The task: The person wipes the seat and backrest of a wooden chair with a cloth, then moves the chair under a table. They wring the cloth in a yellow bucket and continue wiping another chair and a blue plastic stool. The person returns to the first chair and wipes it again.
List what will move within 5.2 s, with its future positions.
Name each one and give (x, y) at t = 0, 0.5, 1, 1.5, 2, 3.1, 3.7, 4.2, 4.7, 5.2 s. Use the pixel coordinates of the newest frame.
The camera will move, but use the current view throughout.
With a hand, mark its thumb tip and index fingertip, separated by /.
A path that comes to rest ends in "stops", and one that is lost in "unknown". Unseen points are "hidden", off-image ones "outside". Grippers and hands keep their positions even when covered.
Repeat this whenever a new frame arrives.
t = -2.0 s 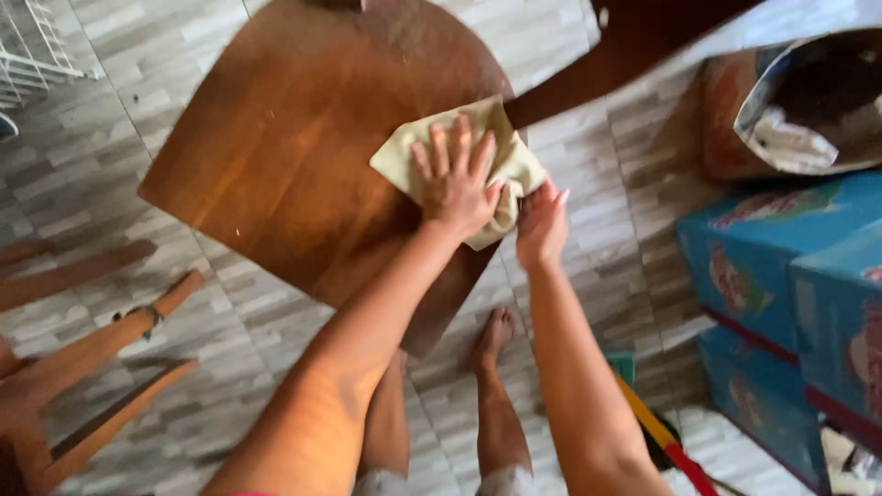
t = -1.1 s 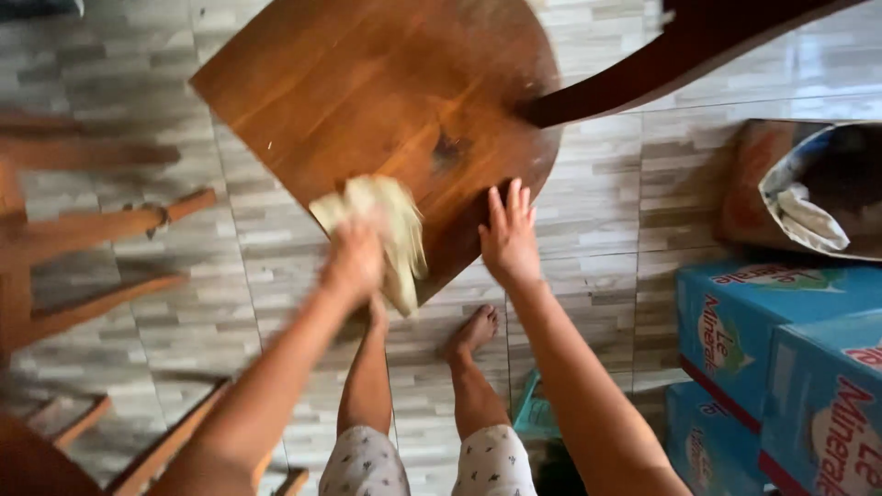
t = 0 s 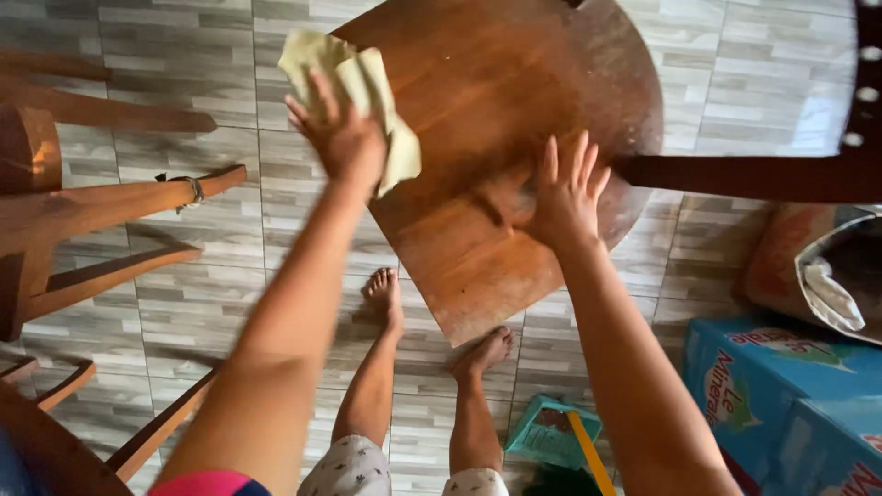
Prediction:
pale yellow cloth: (353, 107) (413, 73) (481, 33) (472, 105) (508, 77) (615, 71) (501, 33) (501, 42) (481, 45) (504, 69)
left hand: (368, 123)/(348, 86) (447, 96)/(425, 33) (506, 38)/outside (463, 59)/outside (406, 65)/(415, 59) (413, 100)/(402, 52) (407, 103)/(394, 59) (374, 93)/(363, 57) (371, 98)/(354, 74) (354, 133)/(329, 124)
right hand: (509, 225)/(560, 140) (492, 202)/(547, 102) (489, 203)/(547, 104) (506, 158)/(525, 102) (591, 173)/(606, 165) (586, 67)/(622, 39) (474, 15)/outside (465, 54)/(498, 4) (460, 41)/(479, 16) (480, 80)/(495, 30)

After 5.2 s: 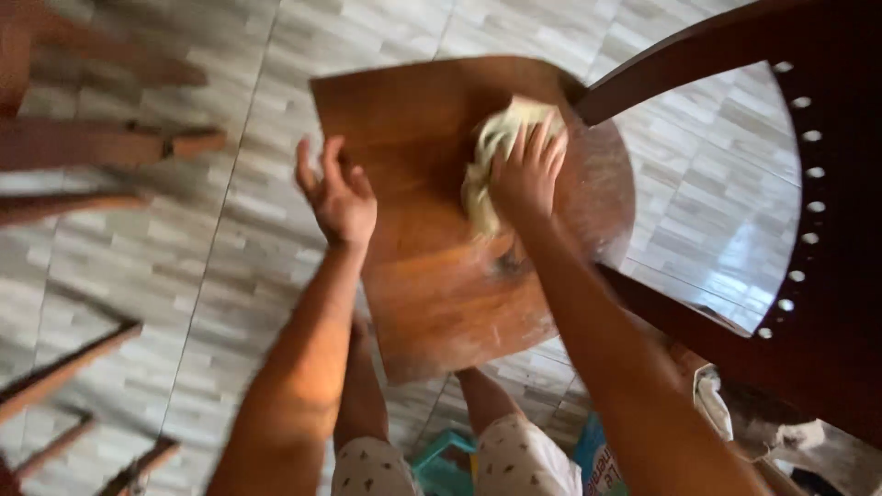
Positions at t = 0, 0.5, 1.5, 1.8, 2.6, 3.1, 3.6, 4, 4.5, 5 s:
pale yellow cloth: (513, 158) (477, 221) (395, 210) (461, 306) (448, 358) (418, 331) (444, 252) (456, 345) (475, 195) (448, 269)
left hand: (360, 172)/(338, 155) (353, 230)/(347, 220) (355, 242)/(347, 230) (378, 257)/(373, 244) (431, 369)/(431, 347) (400, 291)/(401, 256) (447, 273)/(425, 233) (465, 366)/(450, 323) (475, 209)/(481, 169) (448, 298)/(432, 262)
right hand: (489, 160)/(516, 123) (460, 232)/(463, 193) (361, 228)/(354, 192) (449, 336)/(446, 312) (485, 385)/(490, 355) (485, 320)/(508, 304) (453, 266)/(466, 229) (468, 357)/(495, 322) (485, 205)/(529, 169) (458, 291)/(481, 251)

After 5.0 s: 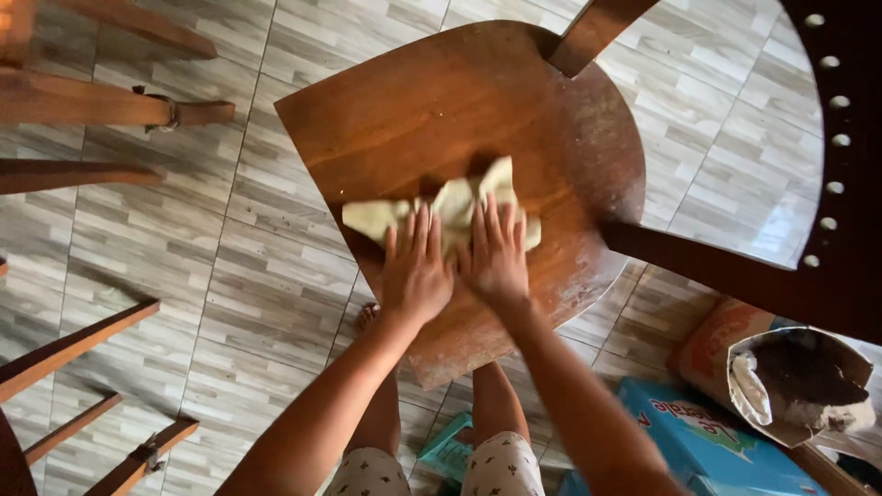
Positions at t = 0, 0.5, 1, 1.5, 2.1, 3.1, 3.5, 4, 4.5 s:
pale yellow cloth: (448, 216) (428, 116) (381, 165) (453, 179) (399, 110) (333, 180) (354, 128) (486, 85) (546, 136)
left hand: (448, 247)/(430, 208) (436, 137)/(413, 93) (342, 155)/(336, 130) (476, 205)/(475, 168) (415, 120)/(412, 89) (355, 215)/(339, 181) (381, 136)/(371, 98) (501, 104)/(482, 70) (538, 139)/(539, 133)
right hand: (459, 241)/(484, 199) (444, 134)/(461, 85) (521, 204)/(542, 167) (532, 188)/(559, 152) (528, 185)/(560, 149) (529, 191)/(561, 154) (524, 189)/(559, 150) (533, 184)/(585, 156) (537, 217)/(584, 186)

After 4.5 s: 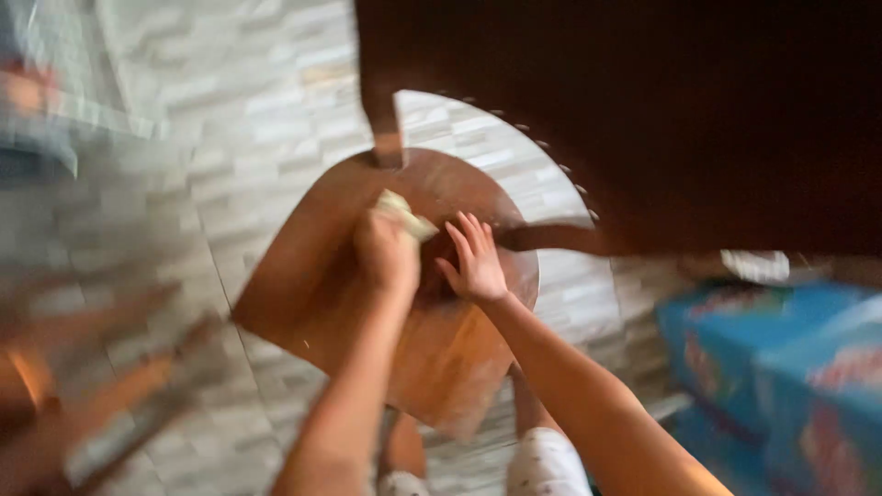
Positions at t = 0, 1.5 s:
pale yellow cloth: (402, 218) (512, 275)
left hand: (398, 224)/(397, 218) (519, 293)/(532, 277)
right hand: (444, 265)/(456, 226) (479, 355)/(518, 321)

